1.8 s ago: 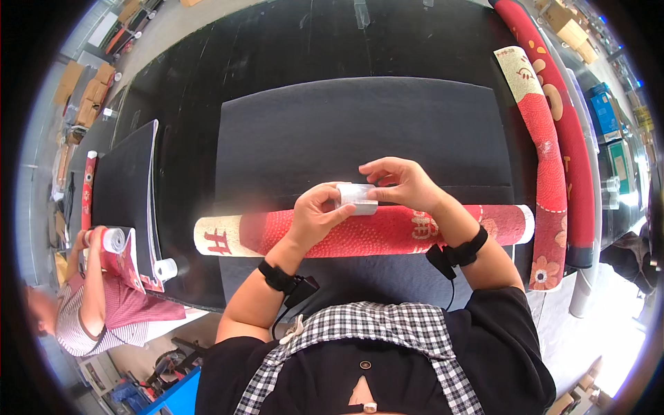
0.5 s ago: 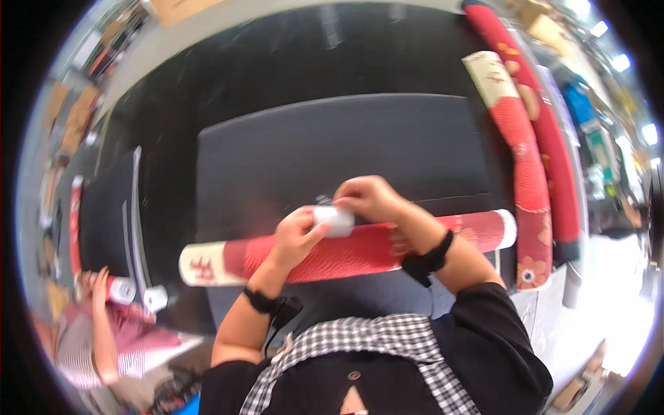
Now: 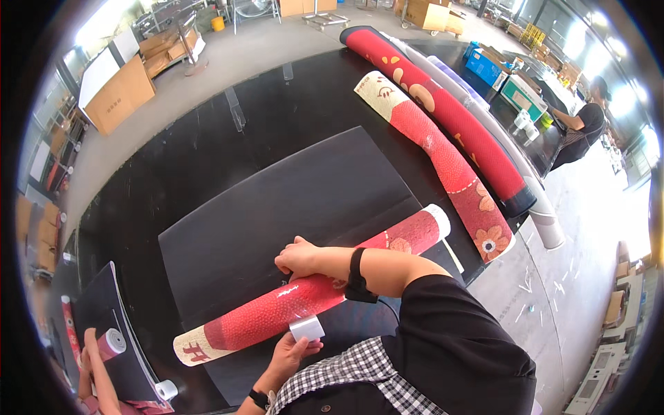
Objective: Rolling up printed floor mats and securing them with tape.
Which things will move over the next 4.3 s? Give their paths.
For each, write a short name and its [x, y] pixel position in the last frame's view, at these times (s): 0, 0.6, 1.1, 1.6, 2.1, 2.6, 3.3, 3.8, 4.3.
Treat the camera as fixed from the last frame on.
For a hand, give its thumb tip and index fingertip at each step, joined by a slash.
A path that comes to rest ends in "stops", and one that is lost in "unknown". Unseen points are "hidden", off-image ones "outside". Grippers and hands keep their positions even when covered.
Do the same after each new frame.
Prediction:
roll of clear tape: [306, 330] [295, 309] [264, 254] [274, 336] [277, 278] [286, 249] [307, 266] [308, 324] [168, 340]
red and cream printed floor mat: [316, 290] [306, 260] [277, 213] [312, 301] [311, 245] [312, 215] [331, 238] [328, 213] [375, 120]
left hand: [303, 336]/[311, 332] [290, 310]/[296, 308] [270, 259]/[267, 257] [271, 331]/[271, 322] [282, 288]/[276, 280] [281, 250]/[284, 248] [310, 271]/[313, 266] [308, 341]/[320, 318] [172, 338]/[158, 340]
right hand: [289, 283]/[289, 275] [311, 276]/[285, 242] [279, 229]/[260, 187] [308, 316]/[293, 285] [297, 269]/[284, 234] [299, 236]/[291, 206] [305, 274]/[314, 229] [315, 231]/[319, 195] [408, 146]/[416, 116]

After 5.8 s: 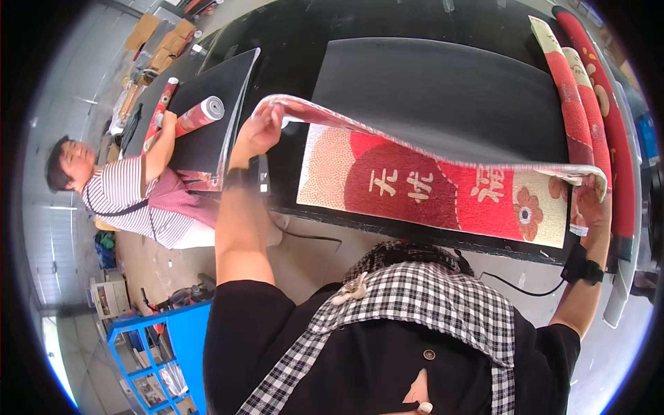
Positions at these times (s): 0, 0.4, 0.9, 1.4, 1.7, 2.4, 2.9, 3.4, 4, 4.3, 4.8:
red printed floor mat with black backing: [436, 130] [431, 146] [419, 150] [522, 112] [413, 18] [442, 123] [416, 126] [428, 123] [426, 120] [428, 125] [429, 150]
left hand: [267, 114]/[273, 106] [302, 179]/[292, 178] [278, 179]/[277, 171] [395, 200]/[385, 172] [456, 206]/[467, 195] [307, 154]/[303, 152] [280, 179]/[278, 177] [274, 161]/[270, 157] [297, 192]/[287, 177] [351, 195]/[350, 181] [353, 134]/[344, 135]
right hand: [601, 180]/[589, 171] [546, 224]/[561, 234] [544, 226]/[538, 228] unknown

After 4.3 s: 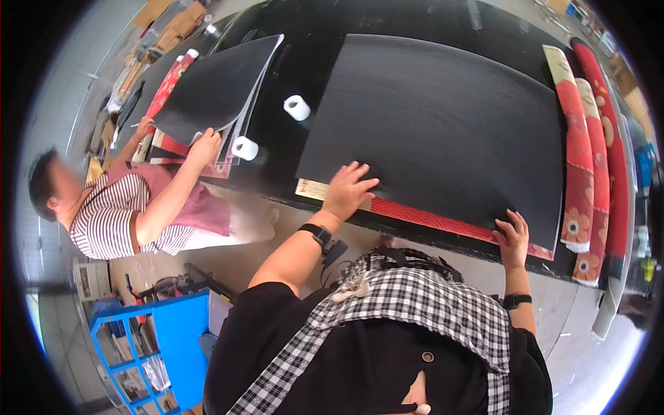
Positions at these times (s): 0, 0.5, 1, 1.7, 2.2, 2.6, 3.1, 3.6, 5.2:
red printed floor mat with black backing: [441, 135] [449, 142] [457, 147] [454, 138] [443, 139] [438, 141] [434, 139] [433, 134] [450, 133]
left hand: [372, 194]/[373, 180] [381, 133]/[373, 133] [378, 114]/[369, 116] [441, 171]/[454, 150] [341, 133]/[333, 109] [377, 161]/[379, 148] [379, 135]/[374, 131] [366, 146]/[367, 133] [448, 159]/[475, 134]
right hand: [495, 234]/[499, 222] [518, 172]/[519, 169] [499, 148]/[502, 148] [454, 169]/[465, 143] [533, 188]/[553, 174] [440, 180]/[445, 168] [446, 155]/[458, 154] [450, 174]/[458, 157] [448, 154]/[453, 152]

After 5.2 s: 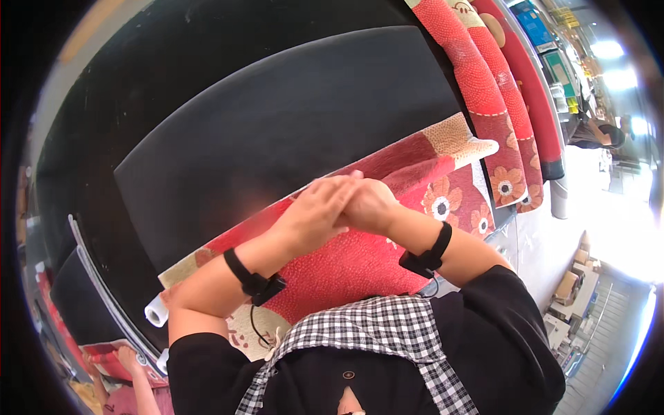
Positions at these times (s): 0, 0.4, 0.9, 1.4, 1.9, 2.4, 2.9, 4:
red printed floor mat with black backing: [316, 192] [318, 186] [332, 181] [346, 169] [347, 169] [345, 172] [342, 174] [315, 196]
left hand: [337, 235]/[353, 187] [340, 230]/[355, 208] [369, 204]/[371, 181] [369, 197]/[384, 177] [369, 194]/[386, 172] [367, 192]/[384, 173] [341, 191]/[346, 180] [225, 258]/[207, 251]
right hand: [330, 218]/[333, 206] [390, 209]/[385, 189] [379, 200]/[382, 183] [408, 177]/[424, 164] [428, 165]/[444, 153] [446, 147]/[457, 140] [396, 150]/[399, 113] [414, 160]/[427, 143]

